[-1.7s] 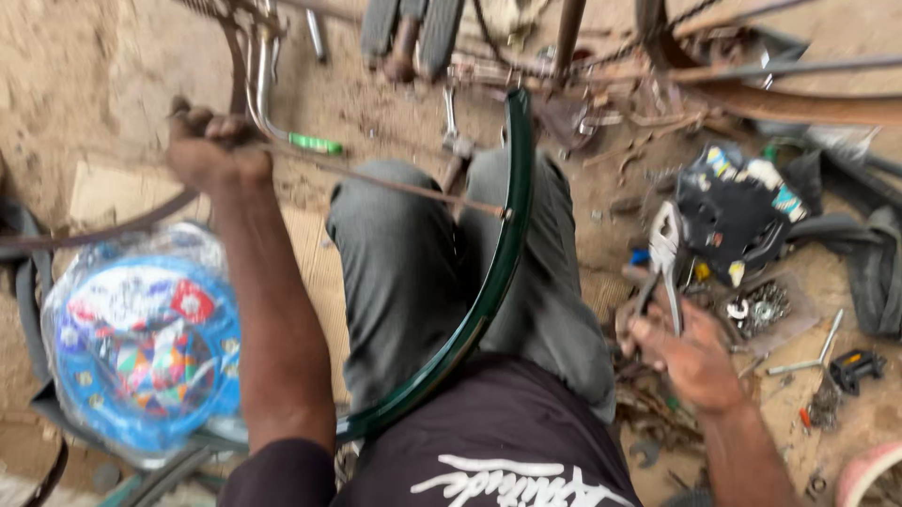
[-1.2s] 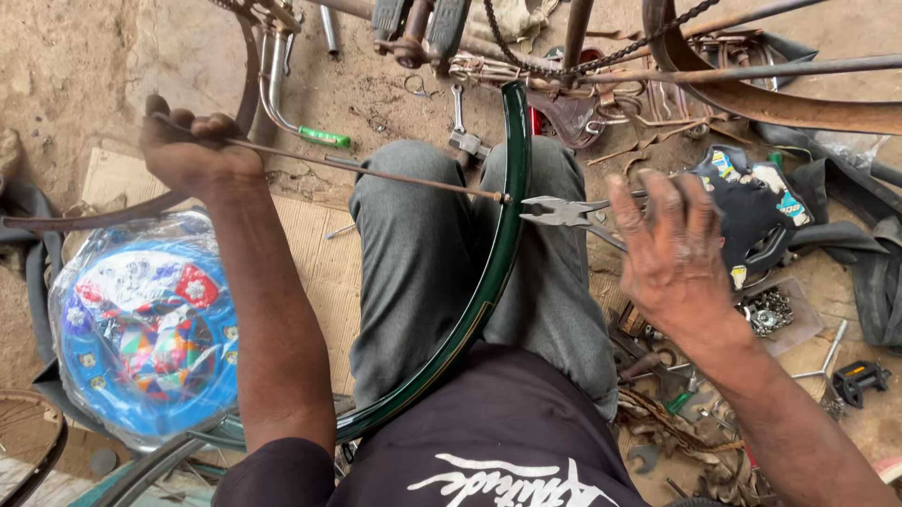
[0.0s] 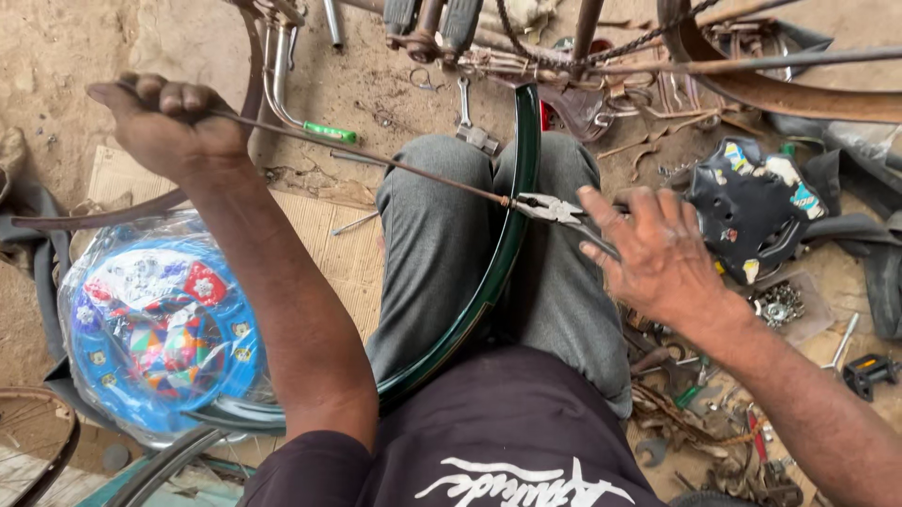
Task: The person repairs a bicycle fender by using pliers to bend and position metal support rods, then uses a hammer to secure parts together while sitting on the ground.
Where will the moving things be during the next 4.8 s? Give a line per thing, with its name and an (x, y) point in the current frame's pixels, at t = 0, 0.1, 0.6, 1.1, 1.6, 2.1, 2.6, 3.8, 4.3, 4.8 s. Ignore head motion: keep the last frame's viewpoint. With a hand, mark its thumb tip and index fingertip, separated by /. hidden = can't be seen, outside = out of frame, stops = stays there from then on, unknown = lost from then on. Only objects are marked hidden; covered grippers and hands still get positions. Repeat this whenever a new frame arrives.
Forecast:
steel pliers: (569, 215) (568, 213) (569, 219) (613, 192) (561, 209) (564, 213) (568, 236) (564, 220) (566, 241) (566, 251)
rusty metal support rod with eyelet: (338, 148) (337, 146) (343, 152) (341, 159) (341, 155) (343, 151) (340, 146) (339, 155) (345, 163) (351, 164)
left hand: (85, 94)/(127, 79) (92, 95)/(135, 83) (153, 99)/(174, 106) (151, 124)/(175, 119) (147, 110)/(168, 108) (158, 115)/(184, 102) (138, 82)/(164, 55) (97, 110)/(169, 104) (134, 97)/(169, 72) (176, 92)/(165, 85)
right hand: (591, 253)/(587, 189) (592, 251)/(584, 186) (584, 249)/(588, 202) (615, 239)/(588, 208) (608, 227)/(582, 178) (609, 231)/(586, 182) (583, 268)/(577, 218) (617, 236)/(592, 192) (588, 279)/(578, 229) (569, 278)/(574, 231)

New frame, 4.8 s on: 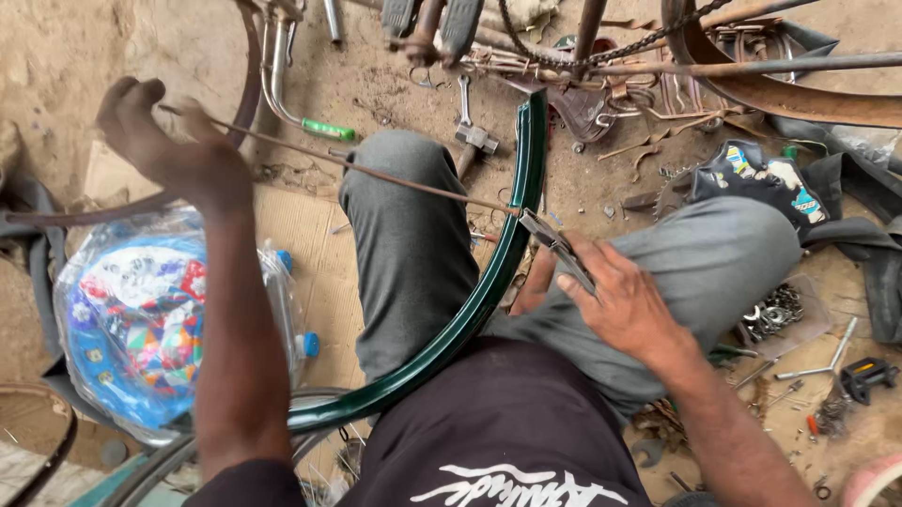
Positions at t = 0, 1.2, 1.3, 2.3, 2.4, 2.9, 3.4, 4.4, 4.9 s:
dark green bicycle fender: (464, 327) (191, 39) (252, 34) (576, 97) (581, 96) (563, 135) (593, 152) (587, 143) (569, 146)
steel pliers: (558, 248) (624, 119) (622, 118) (562, 150) (561, 150) (584, 150) (621, 172) (618, 166) (595, 167)
rusty metal support rod with eyelet: (342, 163) outside (77, 108) (390, 91) (392, 89) (418, 106) (493, 103) (500, 100) (465, 111)
flat-tipped metal lever: (348, 221) (348, 221) (348, 221) (348, 221) (348, 221) (348, 221) (348, 221) (295, 167) (263, 131)
left hand: (165, 92)/(155, 85) (216, 127)/(178, 132) (290, 112)/(254, 119) (538, 121)/(538, 110) (545, 118)/(549, 106) (564, 120)/(569, 89) (214, 159)/(214, 150) (304, 172)/(302, 151) (283, 124)/(291, 94)
right hand: (561, 275)/(566, 228) (595, 157)/(594, 141) (591, 157)/(587, 151) (535, 166)/(549, 146) (532, 167)/(541, 154) (545, 169)/(558, 158) (574, 195)/(588, 177) (571, 191)/(585, 173) (552, 197)/(566, 178)

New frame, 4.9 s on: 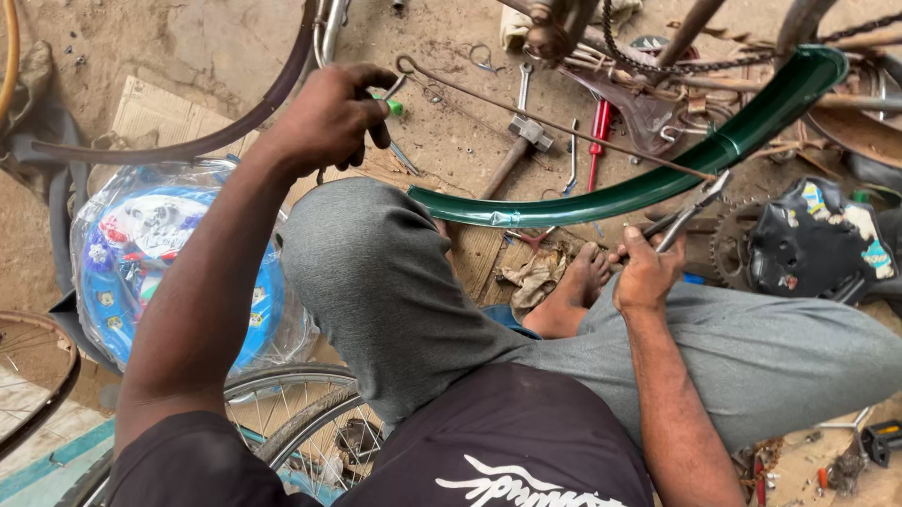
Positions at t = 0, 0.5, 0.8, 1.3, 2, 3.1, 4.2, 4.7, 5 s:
dark green bicycle fender: (662, 183) (659, 180) (656, 178) (646, 177) (671, 180) (621, 189) (711, 176) (601, 180) (646, 134)
steel pliers: (688, 211) (682, 209) (679, 207) (659, 216) (706, 230) (654, 242) hidden (664, 209) (666, 186)
rusty metal support rod with eyelet: (555, 124) (547, 123) (543, 123) (518, 141) (527, 182) (450, 230) (574, 285) (457, 220) (480, 167)
flat-tipped metal lever: (369, 115) (356, 130) (364, 121) (362, 100) (362, 161) (370, 219) (417, 308) (369, 222) (275, 183)
left hand: (385, 109)/(394, 76) (368, 116)/(366, 104) (377, 104)/(377, 89) (353, 92)/(371, 88) (372, 122)/(365, 164) (370, 214)/(343, 211) (428, 329)/(417, 300) (365, 234)/(359, 237) (264, 163)/(275, 176)
right hand: (632, 232)/(651, 215) (627, 228)/(645, 209) (622, 229)/(643, 209) (610, 235)/(630, 214) (658, 230)/(678, 210) (643, 222)/(657, 210) (707, 223)/(716, 206) (656, 214)/(668, 186) (636, 192)/(645, 176)

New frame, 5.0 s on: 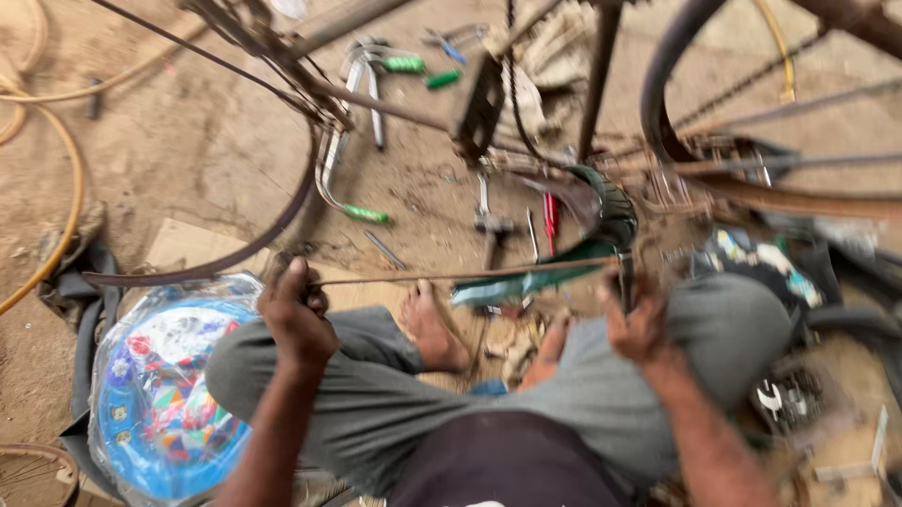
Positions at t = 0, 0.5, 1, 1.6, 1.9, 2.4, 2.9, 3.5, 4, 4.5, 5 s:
dark green bicycle fender: (599, 242) (659, 236) (650, 298) (603, 288) (605, 272) (597, 243) (659, 233) (588, 225) (586, 221) (503, 199) (489, 198)
steel pliers: (626, 282) (703, 288) (688, 302) (665, 324) (667, 312) (676, 258) (727, 280) (635, 250) (615, 241) (513, 249) (597, 277)
rusty metal support rod with eyelet: (465, 275) hidden hidden (475, 349) (490, 315) (526, 236) (568, 324) (521, 270) (493, 237) (380, 273) hidden
flat-tipped metal lever: (303, 286) hidden hidden (400, 337) (385, 326) (330, 283) (382, 408) (365, 304) (356, 249) (409, 289) (409, 289)
left hand: (301, 280)/(307, 289) (365, 350)/(370, 339) (427, 361)/(428, 352) (402, 336)/(403, 347) (390, 274)/(391, 280) (361, 284)/(350, 245) (410, 409)/(426, 378) (384, 281)/(380, 264) (382, 253)/(390, 245) (472, 239)/(474, 224) (467, 267)/(463, 227)
right hand: (602, 289)/(607, 275) (643, 293)/(646, 281) (664, 337)/(681, 331) (610, 336)/(621, 282) (624, 308)/(629, 275) (625, 272)/(626, 266) (674, 294)/(669, 276) (601, 276)/(613, 262) (582, 267)/(595, 255) (511, 280)/(525, 243) (597, 269)/(586, 276)

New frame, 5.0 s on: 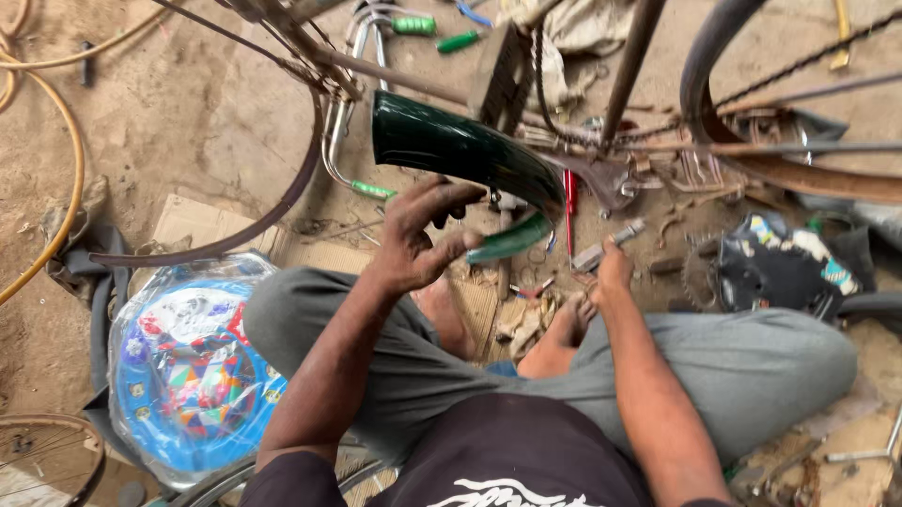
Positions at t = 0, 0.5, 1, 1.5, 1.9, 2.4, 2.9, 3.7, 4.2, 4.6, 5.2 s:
dark green bicycle fender: (500, 162) (430, 169) (350, 141) (254, 185) (237, 227) (275, 232) (372, 217) (498, 332) (523, 348) (502, 315) (485, 303)
steel pliers: (609, 244) (585, 248) (589, 235) stops
rusty metal support rod with eyelet: hidden hidden hidden hidden (154, 266) (214, 295) (294, 334) (393, 371) (396, 389) (437, 386) (416, 373)
rusty metal support rod with eyelet: hidden hidden hidden hidden hidden hidden hidden (404, 331) (397, 316) (415, 294) (410, 288)
hammer with wooden handle: (505, 265) (505, 265) (505, 265) (505, 265) (486, 237) (483, 198) stops
left hand: (475, 238)/(472, 194) (411, 143)/(403, 140) (354, 152)/(348, 148) (211, 190)/(205, 174) (212, 227)/(224, 220) (288, 240)/(280, 237) (468, 349)/(456, 309) (563, 385)/(578, 361) (498, 325)/(501, 313) (504, 326)/(504, 322) (491, 306)/(491, 304)
right hand: (607, 234)/(595, 242) (591, 252)/(590, 245) (551, 276)/(548, 272) (534, 226)/(539, 238) (513, 252)/(529, 248) (521, 261)/(528, 255) (633, 215)/(628, 205) (528, 331)/(521, 321) (526, 332)/(516, 330) (554, 370)/(553, 350) (537, 330)/(548, 325)

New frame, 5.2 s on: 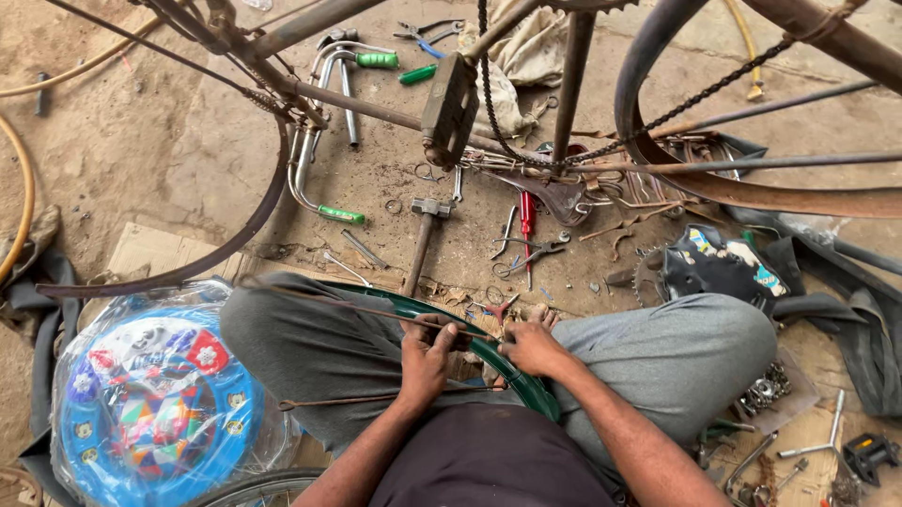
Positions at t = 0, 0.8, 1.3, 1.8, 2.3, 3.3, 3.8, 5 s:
dark green bicycle fender: (448, 324) (443, 288) (428, 287) (431, 289) (431, 289) (435, 291) (433, 284) (411, 299)
rusty metal support rod with eyelet: (381, 397) (380, 384) (379, 389) (384, 391) (384, 392) (384, 396) (377, 390) (329, 395)
rusty metal support rod with eyelet: (374, 311) (397, 316) (387, 321) (391, 324) (396, 327) (400, 331) (391, 344) (340, 354)
left hand: (452, 327)/(453, 325) (476, 330)/(473, 329) (465, 323)/(466, 324) (468, 323)/(464, 323) (472, 324)/(471, 324) (476, 325)/(475, 325) (464, 327)/(460, 325) (412, 344)/(411, 342)
right hand: (499, 349)/(511, 343) (536, 328)/(531, 324) (534, 323)/(524, 322) (534, 324)/(528, 319) (524, 334)/(525, 329) (523, 331)/(523, 329) (505, 321)/(505, 320) (461, 343)/(460, 336)

